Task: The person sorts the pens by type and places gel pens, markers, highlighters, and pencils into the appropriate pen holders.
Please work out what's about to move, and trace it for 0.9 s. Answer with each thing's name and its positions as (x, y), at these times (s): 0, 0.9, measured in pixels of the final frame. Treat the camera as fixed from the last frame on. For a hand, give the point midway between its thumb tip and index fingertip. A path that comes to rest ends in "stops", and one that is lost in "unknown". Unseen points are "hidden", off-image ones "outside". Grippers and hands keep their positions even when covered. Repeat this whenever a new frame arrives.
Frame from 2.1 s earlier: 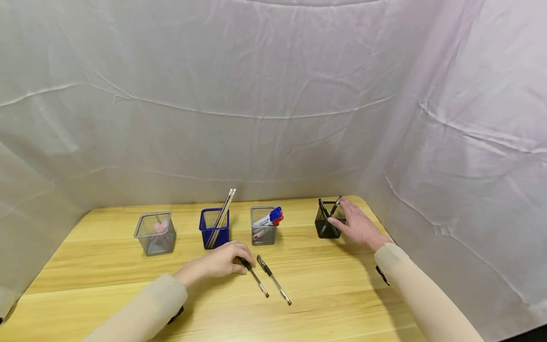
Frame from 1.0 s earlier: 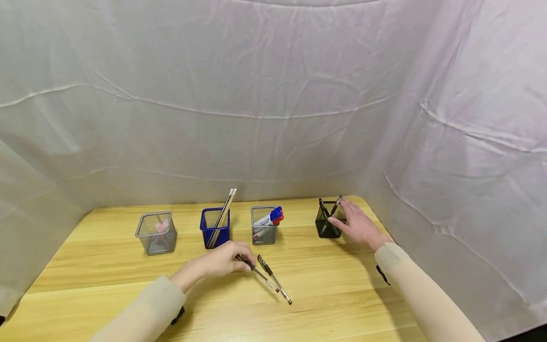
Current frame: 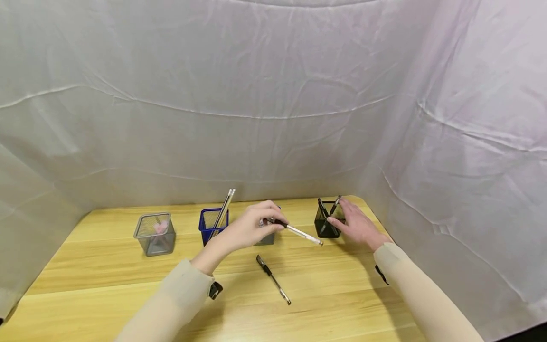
black gel pen: (296, 231) (321, 192)
left hand: (287, 227) (314, 189)

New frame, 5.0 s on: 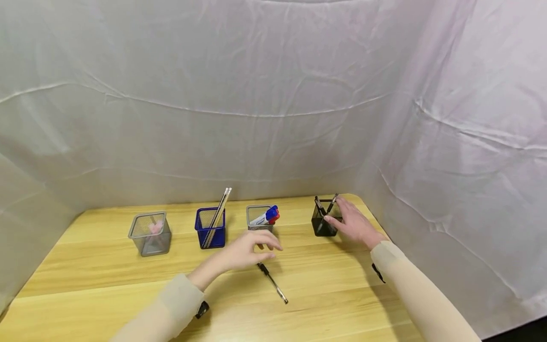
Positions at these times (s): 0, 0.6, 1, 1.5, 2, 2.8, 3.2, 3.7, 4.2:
black gel pen: (271, 278) (271, 278) (272, 279) (273, 276) (288, 259) (315, 210) (318, 192) (320, 202) (319, 209)
left hand: (281, 254) (272, 273) (272, 278) (273, 275) (286, 257) (311, 209) (315, 190) (317, 196) (317, 201)

